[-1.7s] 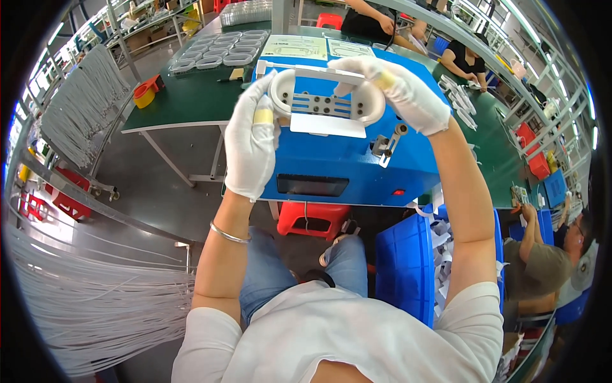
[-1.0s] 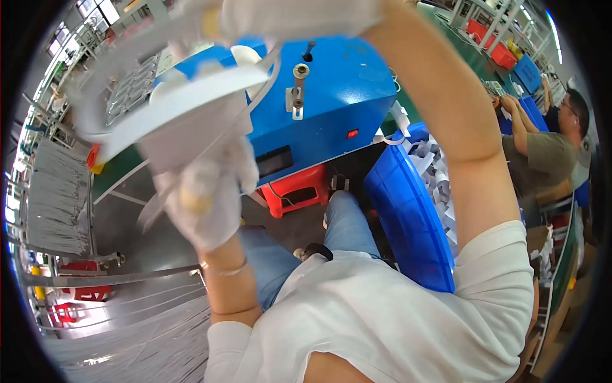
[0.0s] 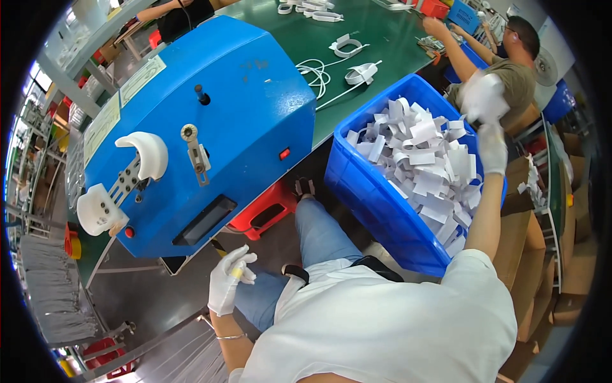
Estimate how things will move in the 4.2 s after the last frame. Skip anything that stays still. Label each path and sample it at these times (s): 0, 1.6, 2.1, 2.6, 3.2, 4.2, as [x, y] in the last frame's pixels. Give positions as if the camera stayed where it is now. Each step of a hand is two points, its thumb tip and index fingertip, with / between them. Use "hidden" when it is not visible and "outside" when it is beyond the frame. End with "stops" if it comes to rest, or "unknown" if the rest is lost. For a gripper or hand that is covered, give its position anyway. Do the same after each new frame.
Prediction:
white cable: [312, 75] [312, 75] [302, 76] [322, 52] [315, 215] [312, 265]
white paper sleeve: [483, 98] [468, 43] hidden hidden hidden hidden
left hand: [243, 260]/[244, 248] [239, 275]/[241, 269] [259, 278]/[259, 270] [258, 289]/[256, 283] [305, 233]/[310, 222] [289, 299]/[292, 282]
right hand: [487, 129]/[480, 122] [439, 23]/[425, 12] [300, 82]/[320, 76] [327, 52]/[328, 53] [317, 248]/[299, 244] [336, 221]/[328, 231]

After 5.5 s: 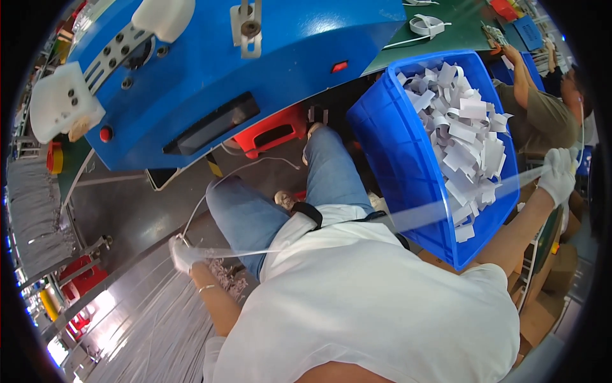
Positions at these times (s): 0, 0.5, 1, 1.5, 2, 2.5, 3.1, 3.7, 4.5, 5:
white cable: [382, 222] [386, 155] [411, 159] [459, 164] hidden outside [235, 340] [158, 171] [151, 251] [311, 119]
white paper sleeve: hidden hidden [477, 112] [466, 80] [385, 71] outside outside [98, 41] [100, 59] [92, 56]
left hand: [175, 241]/[170, 240] [278, 200]/[270, 183] [304, 168]/[304, 149] [436, 85]/[439, 18] [297, 53]/[304, 20] [165, 43]/outside unknown
right hand: [575, 160]/[572, 164] [499, 120]/[501, 107] [483, 117]/[482, 112] [519, 87]/[509, 89] [458, 13]/[452, 25] unknown

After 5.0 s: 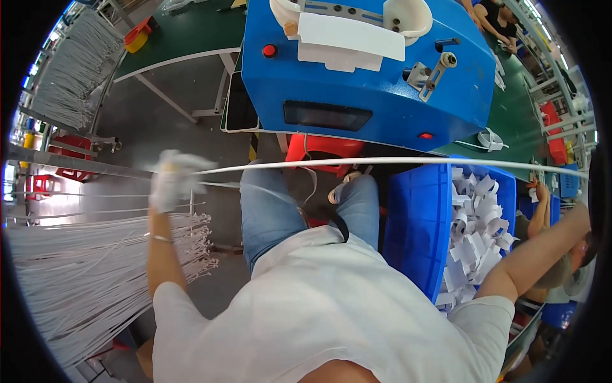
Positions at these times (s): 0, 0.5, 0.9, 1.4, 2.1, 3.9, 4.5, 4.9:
white cable: [382, 161] [385, 200] [346, 120] [373, 97] [443, 98] [433, 63] [435, 65] [437, 53]
left hand: [169, 144]/[205, 165] [246, 233]/[249, 203] [270, 93]/[284, 81] [270, 43]/[271, 44] [282, 22]/[274, 31] [342, 231]/[344, 224] [322, 223]/[326, 216] [364, 218]/[382, 203]

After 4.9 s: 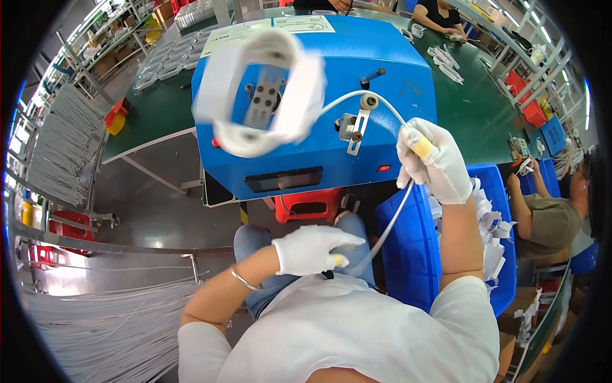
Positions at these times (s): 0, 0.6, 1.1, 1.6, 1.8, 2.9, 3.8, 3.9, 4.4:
white cable: [359, 93] [323, 84] [252, 68] [273, 70] [256, 76] [250, 74] [258, 87] [263, 91] [435, 75]
white paper sleeve: [260, 91] [260, 91] [262, 95] [269, 96] [266, 99] [263, 99] [263, 98] [266, 97] [411, 52]
left hand: [339, 261]/[355, 242] [273, 18]/[302, 15] [194, 72]/[212, 65] [239, 68]/[245, 51] [236, 59]/[239, 30] [213, 83]/[208, 64] [209, 127]/[203, 107] [264, 140]/[275, 132] [266, 255]/[258, 157]
right hand: [407, 127]/[407, 152] [316, 10]/[317, 7] [311, 63]/[284, 53] [276, 47]/[271, 42] [274, 63]/[269, 56] [260, 54]/[274, 51] [286, 73]/[276, 48] [283, 83]/[274, 62] [432, 48]/[424, 52]

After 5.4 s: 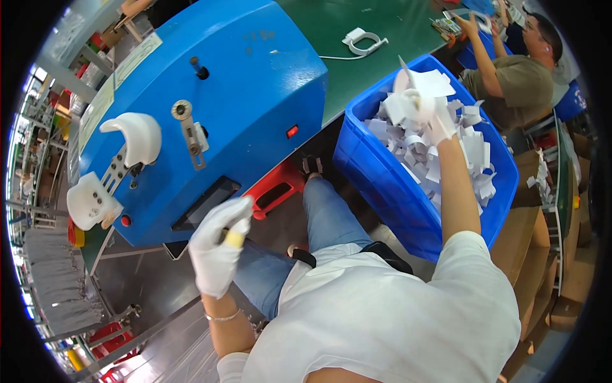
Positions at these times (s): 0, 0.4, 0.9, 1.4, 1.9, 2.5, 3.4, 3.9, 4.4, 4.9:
white paper sleeve: [421, 88] [303, 186] [100, 173] stops
white cable: hidden hidden hidden hidden hidden [153, 365] [221, 285] [193, 197] [217, 130] [215, 58]
left hand: [249, 222]/[243, 199] [220, 203]/[209, 167] [71, 201]/[60, 190] [132, 213]/[150, 198] [112, 315]/[106, 323] [101, 358]/[98, 344] [131, 362]/[144, 357] [119, 249]/[134, 234] [95, 218]/[102, 213] [107, 217]/[95, 213]
right hand: [412, 103]/[404, 97] [294, 146]/[270, 155] [122, 107]/[118, 90] [93, 126]/[95, 103] [143, 72]/[123, 54] [123, 240]/[104, 212] [366, 103]/[348, 103] [302, 154]/[302, 157] [323, 81]/[326, 89] outside

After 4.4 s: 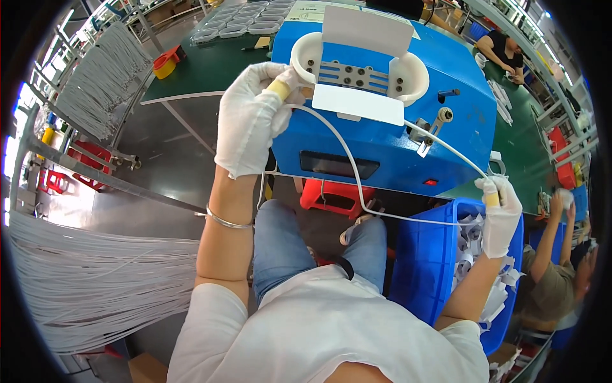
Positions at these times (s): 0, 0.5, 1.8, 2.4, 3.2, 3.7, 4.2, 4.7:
white cable: [445, 146] [473, 110] [446, 112] [442, 109] [409, 79] [348, 42] [373, 45] [364, 44]
left hand: [290, 72]/[294, 77] [294, 84]/[279, 68] [342, 251]/[347, 241] [359, 259]/[367, 250] [379, 20]/[407, 29] [303, 36]/[312, 34] [336, 35]/[344, 18] [329, 45]/[340, 26]
right hand: [489, 179]/[483, 183] [525, 134]/[521, 132] [490, 160]/[486, 170] [492, 154]/[484, 171] [398, 10]/outside [401, 56]/[389, 44] [373, 18]/[364, 24] [379, 36]/[373, 31]

